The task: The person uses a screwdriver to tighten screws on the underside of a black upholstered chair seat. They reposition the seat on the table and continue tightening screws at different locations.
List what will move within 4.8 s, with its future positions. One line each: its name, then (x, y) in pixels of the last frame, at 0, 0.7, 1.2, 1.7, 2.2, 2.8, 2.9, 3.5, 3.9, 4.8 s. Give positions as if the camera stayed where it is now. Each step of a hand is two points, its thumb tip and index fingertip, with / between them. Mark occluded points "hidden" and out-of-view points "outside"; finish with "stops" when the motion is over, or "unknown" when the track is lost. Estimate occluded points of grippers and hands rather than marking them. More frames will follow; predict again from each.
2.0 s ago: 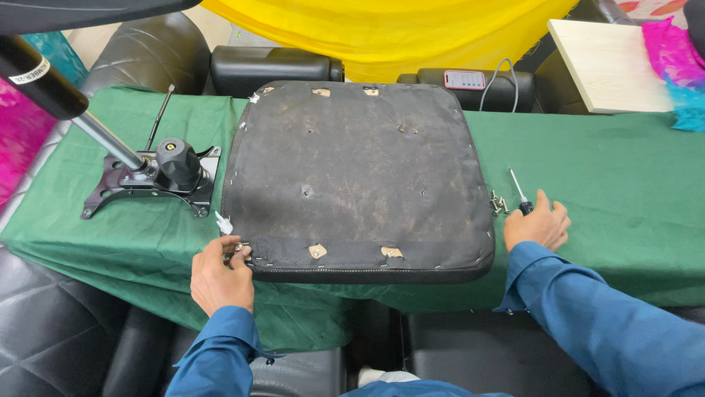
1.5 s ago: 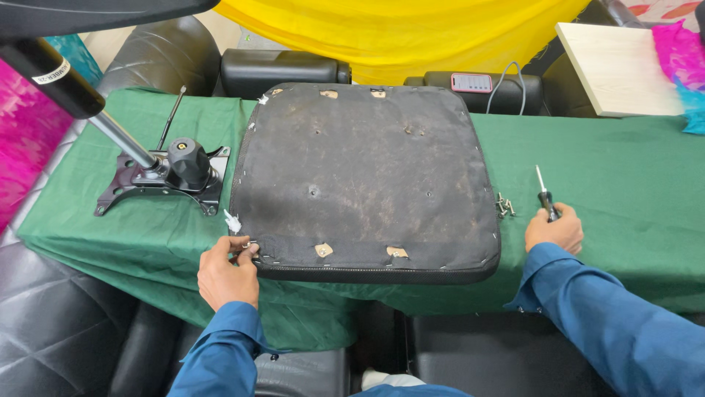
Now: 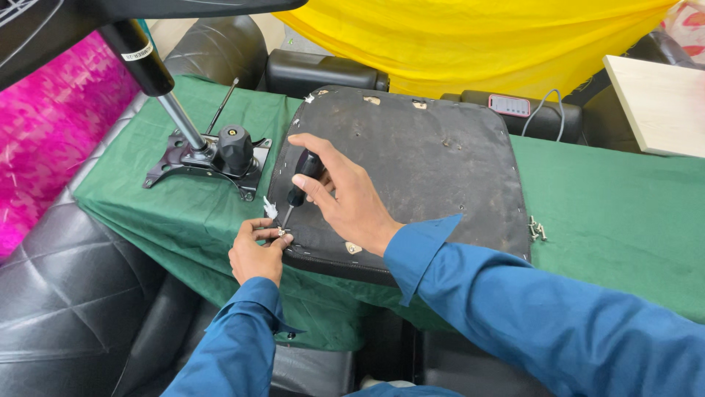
black-handled screwdriver: (301, 187) (290, 194) (268, 190) (276, 192) (274, 195) (272, 199) (271, 199) (275, 205) stops
right hand: (298, 182)/(295, 139) (283, 193)/(275, 147) (257, 199)/(236, 166) (269, 189)/(251, 155) (270, 189)/(248, 154) (272, 195)/(245, 157) (267, 194)/(245, 162) (260, 197)/(242, 170) (264, 193)/(245, 169) (272, 193)/(252, 159)

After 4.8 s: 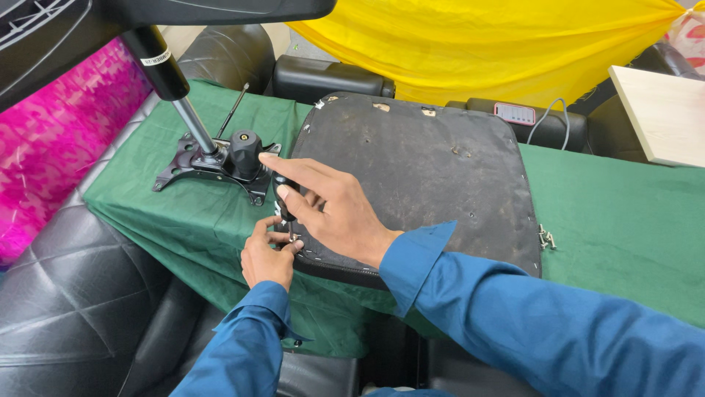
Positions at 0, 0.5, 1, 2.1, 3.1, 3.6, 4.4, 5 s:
left hand: (299, 244)/(278, 220) (300, 243)/(280, 219) (301, 244)/(282, 221) (299, 245)/(286, 234) (293, 240)/(286, 233) (295, 241)/(286, 237) (297, 238)/(287, 232) (299, 238)/(290, 230)
right hand: (285, 193)/(265, 159) (290, 195)/(268, 153) (292, 193)/(267, 157) (291, 188)/(270, 156) (281, 199)/(270, 173) (281, 192)/(266, 168) (296, 187)/(278, 146) (293, 191)/(268, 153)

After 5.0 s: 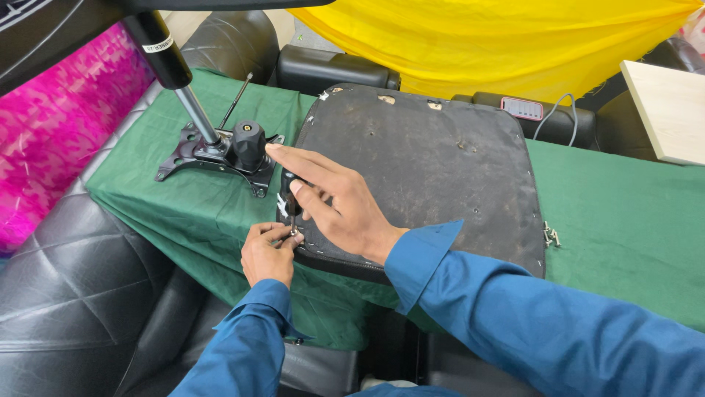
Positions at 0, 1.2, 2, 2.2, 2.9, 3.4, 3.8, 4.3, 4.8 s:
right hand: (297, 190)/(273, 151) (297, 186)/(273, 150) (286, 189)/(273, 165) (301, 188)/(273, 152) (297, 187)/(276, 147) (309, 188)/(280, 149) (287, 190)/(272, 164) (284, 191)/(270, 160) (286, 191)/(272, 167)

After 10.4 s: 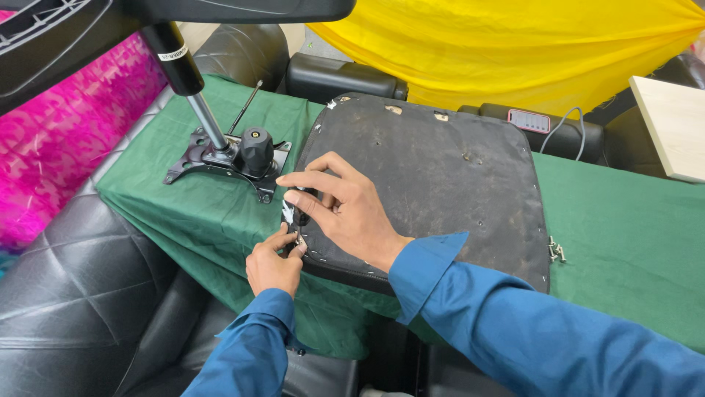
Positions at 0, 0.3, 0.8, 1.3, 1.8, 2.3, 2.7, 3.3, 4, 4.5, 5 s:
right hand: (292, 196)/(280, 180) (303, 194)/(279, 163) (302, 198)/(277, 161) (304, 203)/(283, 166) (302, 202)/(281, 166) (309, 198)/(285, 161) (307, 201)/(289, 171) (301, 197)/(286, 176) (306, 200)/(289, 172) (309, 198)/(288, 164) (305, 201)/(285, 174)

